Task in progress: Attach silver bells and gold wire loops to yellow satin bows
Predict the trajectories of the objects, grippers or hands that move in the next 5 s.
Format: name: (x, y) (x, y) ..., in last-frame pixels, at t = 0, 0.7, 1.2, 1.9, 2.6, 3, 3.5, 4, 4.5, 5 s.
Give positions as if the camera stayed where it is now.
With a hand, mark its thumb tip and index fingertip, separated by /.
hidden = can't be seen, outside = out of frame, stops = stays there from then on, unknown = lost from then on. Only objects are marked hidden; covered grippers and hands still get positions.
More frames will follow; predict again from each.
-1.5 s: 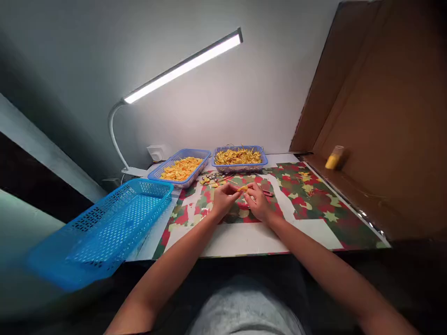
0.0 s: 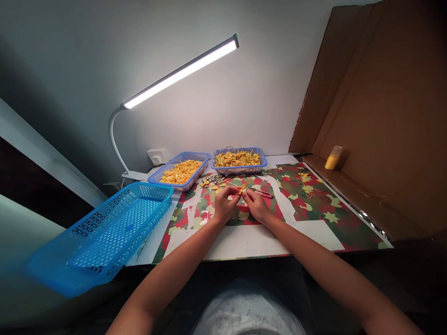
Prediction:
yellow satin bow with silver bell: (242, 191) (246, 185) (252, 181) (253, 185) stops
left hand: (241, 193)/(240, 193) (245, 186)/(243, 187) (252, 179)/(249, 183) (251, 188)/(249, 187) (249, 189)/(248, 188) (250, 188)/(250, 188) stops
right hand: (242, 193)/(245, 202) (245, 187)/(249, 193) (255, 179)/(254, 189) (256, 187)/(260, 192) (257, 187)/(260, 192) (257, 188)/(260, 191) (257, 188)/(260, 192) (257, 190)/(259, 192) stops

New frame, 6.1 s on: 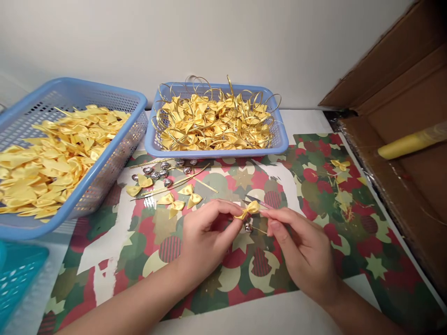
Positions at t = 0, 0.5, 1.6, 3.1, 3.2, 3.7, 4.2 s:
yellow satin bow with silver bell: (249, 211) (253, 214) (258, 224) (259, 234) (257, 240) (247, 231) (237, 211)
left hand: (239, 215)/(242, 219) (241, 221)/(245, 227) (247, 229)/(252, 239) (252, 238)/(255, 251) (252, 240)/(257, 253) (254, 231)/(241, 225) (243, 214)/(240, 209)
right hand: (273, 222)/(260, 214) (269, 224)/(271, 240) (265, 229)/(276, 249) (261, 225)/(259, 233) (261, 224)/(260, 235) unknown

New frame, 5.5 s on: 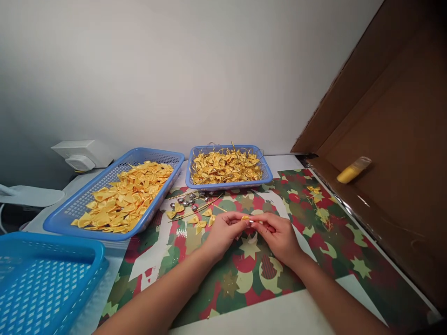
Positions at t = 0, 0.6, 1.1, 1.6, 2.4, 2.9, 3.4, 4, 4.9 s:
yellow satin bow with silver bell: (247, 220) (260, 236) hidden hidden (261, 277) stops
thin gold wire for a loop: hidden hidden hidden hidden hidden (227, 199) (219, 200) (224, 201) (242, 210)
left hand: (254, 220)/(252, 222) (258, 240)/(257, 239) (258, 304)/(259, 298) (262, 298)/(261, 287) (231, 235)/(230, 237) (197, 207)/(197, 210) (208, 203)/(208, 209) (213, 204)/(213, 209) (227, 207)/(225, 222)
right hand: (254, 224)/(248, 222) (288, 192)/(285, 197) (247, 202)/(248, 208) (232, 202)/(238, 205) (236, 206)/(235, 209) (236, 201)/(234, 204) (229, 206)/(222, 200) (233, 202)/(231, 205) (253, 203)/(248, 207)

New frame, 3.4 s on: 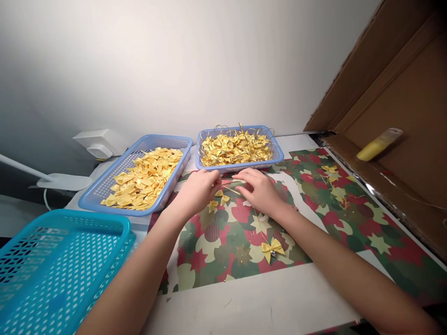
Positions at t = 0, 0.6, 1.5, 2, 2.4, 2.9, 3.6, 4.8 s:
thin gold wire for a loop: (228, 180) (233, 181) (252, 188) (255, 193) (255, 210) (258, 216) (262, 221) (268, 226)
left hand: (218, 183)/(218, 188) (222, 183)/(223, 188) (237, 185)/(235, 200) (250, 194)/(251, 209) (249, 201)/(253, 198) (254, 208)/(261, 203) (258, 210)/(260, 219) (265, 219)/(259, 232)
right hand: (238, 186)/(232, 180) (243, 181)/(240, 184) (263, 180)/(257, 184) (266, 192)/(265, 192) (265, 203)/(265, 202) (263, 206)/(265, 208) (263, 207)/(266, 208) (267, 217)/(274, 229)

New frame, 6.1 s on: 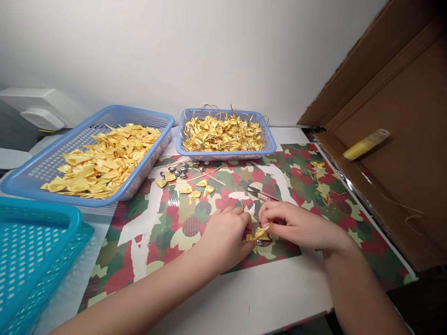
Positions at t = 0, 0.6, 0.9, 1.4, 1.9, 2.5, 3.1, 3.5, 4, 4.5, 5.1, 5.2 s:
yellow satin bow with silver bell: (258, 237) (253, 222) (251, 223) (248, 219) (254, 206) (257, 202) (258, 202) (257, 201) (257, 201) (256, 200) (251, 203) (250, 204)
thin gold wire for a loop: (263, 231) (263, 222) (258, 227) (255, 227) (259, 217) (258, 216) (258, 215) (258, 217) (258, 217) (261, 217) (257, 214) (256, 214)
left hand: (248, 239)/(248, 236) (250, 213)/(247, 234) (257, 211)/(253, 222) (250, 207)/(245, 218) (249, 202)/(248, 203) (253, 211)/(255, 212) (252, 211)/(258, 212) (251, 211)/(257, 211) (251, 210)/(257, 211) (249, 208)/(255, 205) (255, 211)/(247, 199) (260, 214)/(250, 209)
right hand: (265, 226)/(273, 238) (260, 214)/(267, 229) (258, 219)/(265, 232) (259, 217)/(262, 228) (261, 207)/(265, 219) (260, 208)/(259, 219) (260, 209)/(259, 220) (259, 209)/(257, 219) (259, 208)/(257, 213) (262, 204)/(262, 211) (260, 204)/(258, 211) (258, 205)/(257, 211)

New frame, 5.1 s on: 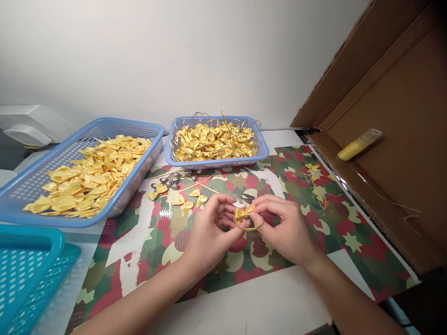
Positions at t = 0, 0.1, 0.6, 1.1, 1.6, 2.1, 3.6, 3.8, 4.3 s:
yellow satin bow with silver bell: (244, 214) (243, 215) (243, 214) (243, 223) (245, 230) (244, 221) (242, 219) (244, 223) (240, 224)
left hand: (249, 222)/(240, 210) (253, 225)/(244, 220) (248, 220)/(242, 224) (236, 230)/(234, 237) (238, 231)/(237, 242) (240, 228)/(235, 234) (236, 222)/(238, 230) (236, 225)/(238, 232) (232, 232)/(235, 233)
right hand: (253, 215)/(251, 222) (252, 215)/(250, 222) (251, 214)/(252, 221) (252, 217)/(258, 231) (249, 220)/(253, 231) (261, 211)/(261, 226) (292, 216)/(287, 226) (295, 211)/(291, 223) (294, 221)/(292, 236)

